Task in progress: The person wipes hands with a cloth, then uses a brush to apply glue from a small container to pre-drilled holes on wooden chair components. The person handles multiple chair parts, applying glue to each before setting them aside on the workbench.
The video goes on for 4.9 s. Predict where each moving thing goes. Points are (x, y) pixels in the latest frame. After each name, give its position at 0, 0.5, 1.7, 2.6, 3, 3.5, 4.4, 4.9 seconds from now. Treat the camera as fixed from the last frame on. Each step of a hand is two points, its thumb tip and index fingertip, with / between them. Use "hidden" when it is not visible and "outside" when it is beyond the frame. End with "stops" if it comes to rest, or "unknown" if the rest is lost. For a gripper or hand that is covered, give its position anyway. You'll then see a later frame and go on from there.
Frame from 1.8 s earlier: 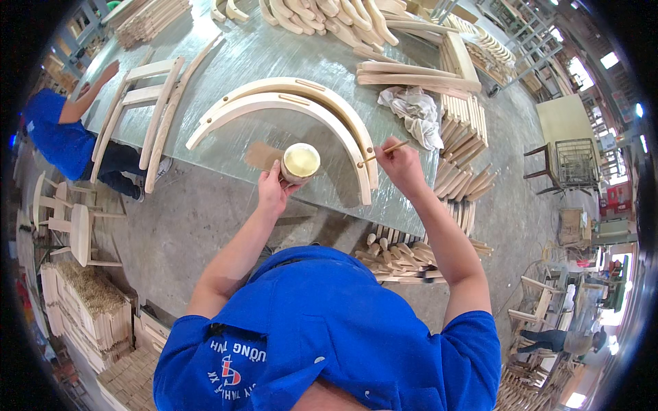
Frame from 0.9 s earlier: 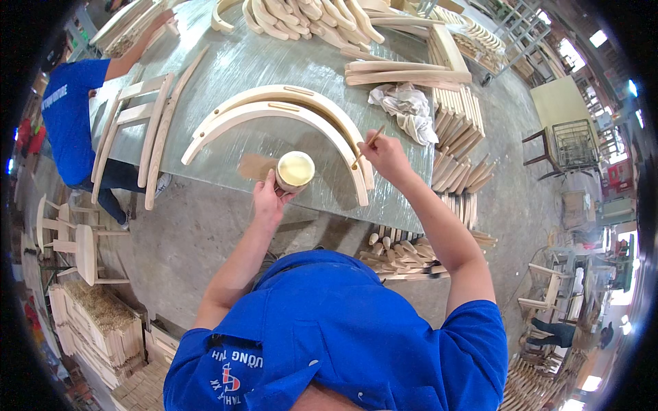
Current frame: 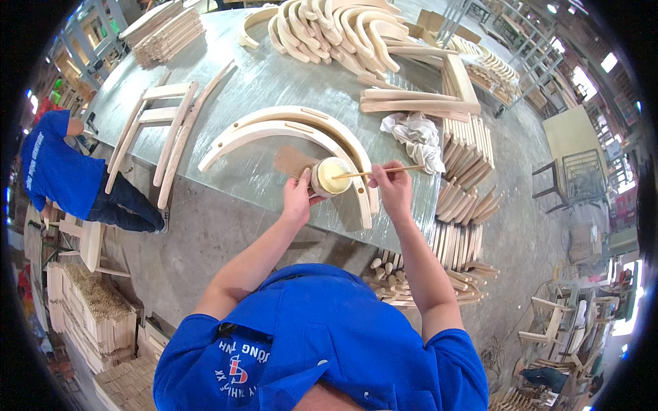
small glue cup with flat brown handle: (331, 176) (332, 173) (350, 163) (295, 184) (298, 182) (305, 159) (277, 111) (269, 110)
thin wooden glue brush: (378, 172) (387, 170) (389, 168) (376, 156) (379, 157) (344, 142) (349, 120) (343, 124)
left hand: (308, 169)/(312, 170) (308, 167)/(315, 167) (327, 156)/(334, 156) (275, 183)/(284, 182) (277, 180)/(286, 180) (282, 153)/(290, 153) (261, 103)/(269, 106) (252, 104)/(260, 106)
right hand: (376, 166)/(379, 173) (389, 163)/(391, 169) (398, 160)/(393, 171) (371, 156)/(377, 157) (375, 155)/(383, 157) (336, 137)/(341, 145) (353, 113)/(352, 121) (339, 116)/(339, 124)

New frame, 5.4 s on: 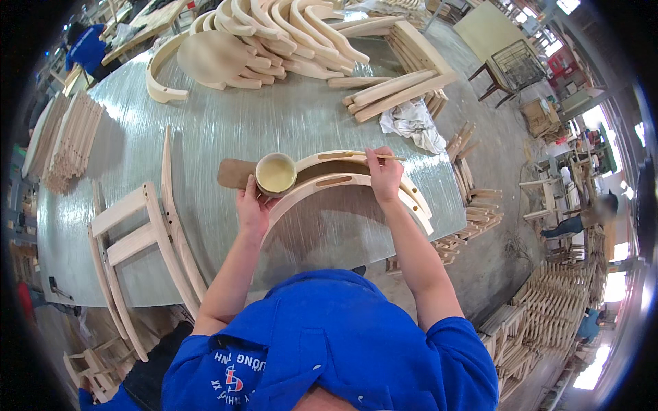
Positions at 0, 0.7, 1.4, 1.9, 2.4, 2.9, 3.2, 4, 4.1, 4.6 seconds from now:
small glue cup with flat brown handle: (275, 175) (267, 171) (281, 168) (276, 167) (292, 165) (308, 180) (322, 176) (261, 177) stops
thin wooden glue brush: (373, 156) (355, 157) (366, 163) (360, 159) (358, 152) (362, 178) (364, 177) (384, 186) (366, 187) (363, 196)
left hand: (252, 177)/(256, 174) (242, 173)/(248, 171) (253, 164)/(260, 161) (247, 163)/(252, 157) (262, 162)/(269, 159) (279, 178)/(287, 174) (290, 171)/(298, 170) (236, 178)/(243, 173) (238, 179)/(244, 174) (235, 173)/(242, 169)
right hand: (365, 150)/(368, 155) (348, 154)/(354, 158) (357, 160)/(360, 160) (357, 159)/(357, 154) (350, 150)/(354, 151) (378, 171)/(377, 174) (379, 173)/(378, 180) (382, 182)/(382, 185) (360, 185)/(362, 187) (352, 192)/(354, 191)

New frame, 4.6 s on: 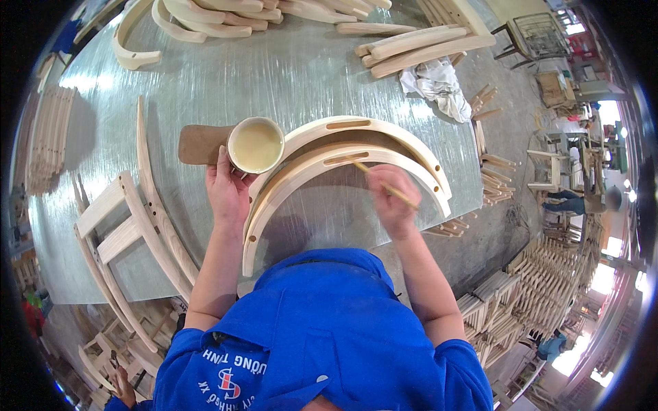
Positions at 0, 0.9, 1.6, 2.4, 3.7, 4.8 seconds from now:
small glue cup with flat brown handle: (255, 146) (248, 161) (264, 148) (272, 139) (243, 193) (322, 310)
thin wooden glue brush: (386, 184) (371, 177) (397, 174) (402, 177) (367, 173) (396, 132)
left hand: (221, 151)/(229, 143) (211, 169)/(218, 160) (227, 149)/(232, 137) (233, 137)/(238, 126) (208, 205)/(214, 193) (308, 331)/(306, 320)
right hand: (372, 177)/(374, 176) (360, 174)/(367, 175) (393, 172)/(394, 172) (395, 172)/(398, 173) (362, 169)/(363, 167) (387, 143)/(388, 137)

